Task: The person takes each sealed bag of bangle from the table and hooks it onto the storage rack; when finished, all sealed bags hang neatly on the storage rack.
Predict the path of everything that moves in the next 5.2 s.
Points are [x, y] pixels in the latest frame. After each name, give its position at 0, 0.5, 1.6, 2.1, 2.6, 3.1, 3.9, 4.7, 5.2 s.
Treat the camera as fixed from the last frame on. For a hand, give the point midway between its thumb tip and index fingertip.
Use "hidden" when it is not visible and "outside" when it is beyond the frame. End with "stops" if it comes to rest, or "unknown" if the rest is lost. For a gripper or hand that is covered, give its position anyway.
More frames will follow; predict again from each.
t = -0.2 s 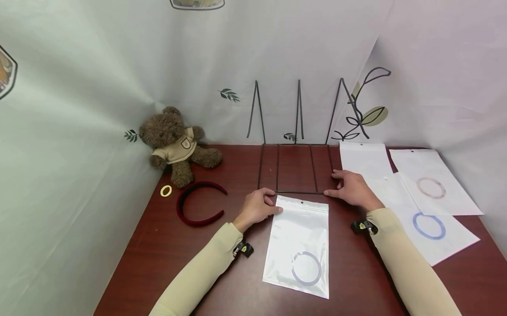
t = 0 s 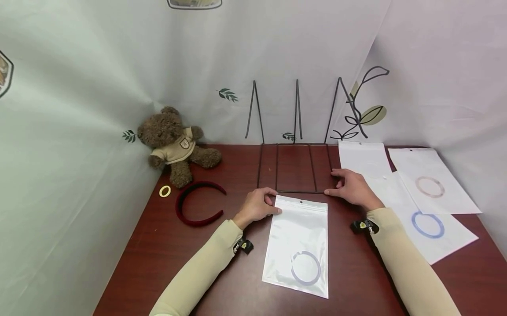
white sealed bag with purple bangle: [297, 246] [299, 249] [273, 209] [259, 179] [251, 165] [251, 165] [257, 130] [253, 125] [253, 123]
left hand: [277, 205] [273, 208] [243, 177] [223, 153] [215, 140] [214, 134] [225, 102] [221, 104] [216, 136]

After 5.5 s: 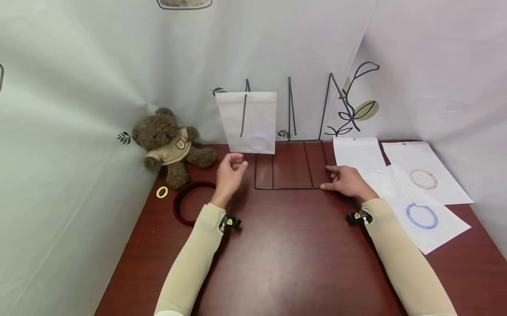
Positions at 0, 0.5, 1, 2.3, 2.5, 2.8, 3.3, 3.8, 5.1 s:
white sealed bag with white bangle: [359, 158] [359, 158] [359, 158] [356, 164] [354, 168] [352, 170] [353, 165] [329, 172] [296, 163]
left hand: [239, 158] [258, 177] stops
right hand: [322, 176] [323, 177] [322, 176] [366, 145] [364, 140] [362, 136] [366, 130] [343, 141] [318, 133]

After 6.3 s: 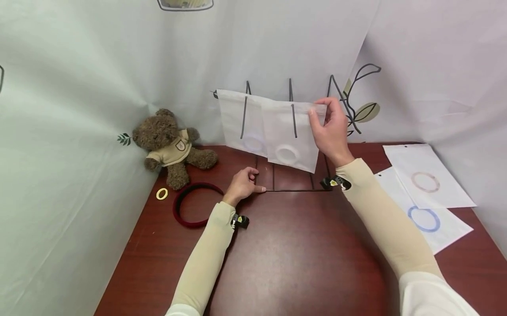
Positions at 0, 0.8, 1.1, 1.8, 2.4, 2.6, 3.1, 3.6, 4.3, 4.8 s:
white sealed bag with pink bangle: [425, 176] [425, 176] [425, 176] [407, 170] [403, 174] [402, 177] [390, 176] [374, 175] [363, 164] [355, 162]
right hand: [312, 105] [327, 130] [349, 138] [411, 138] [414, 150] [413, 151] [403, 143] [394, 141] [396, 141] [386, 131]

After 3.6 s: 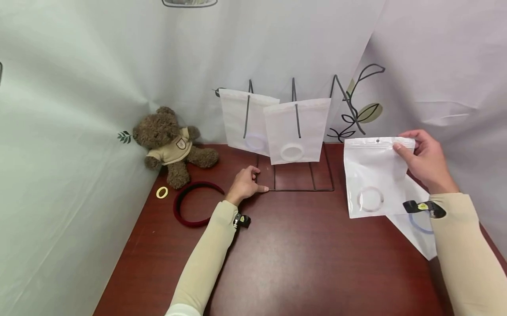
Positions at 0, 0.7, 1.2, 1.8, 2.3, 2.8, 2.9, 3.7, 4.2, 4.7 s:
white sealed bag with pink bangle: [377, 176] [368, 166] [361, 163] [350, 153] [341, 131] stops
right hand: [397, 142] [400, 143] [390, 133] [378, 118] [369, 100] [368, 100] [369, 103] [390, 145] [392, 164] [392, 177]

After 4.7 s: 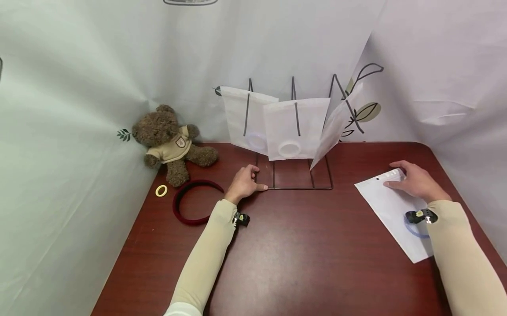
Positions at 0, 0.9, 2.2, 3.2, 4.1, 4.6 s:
white sealed bag with blue bangle: [400, 212] [379, 211] [343, 182] [303, 165] [301, 142] [297, 133]
right hand: [390, 175] [383, 168] [359, 157] [318, 137] [313, 113] [313, 105]

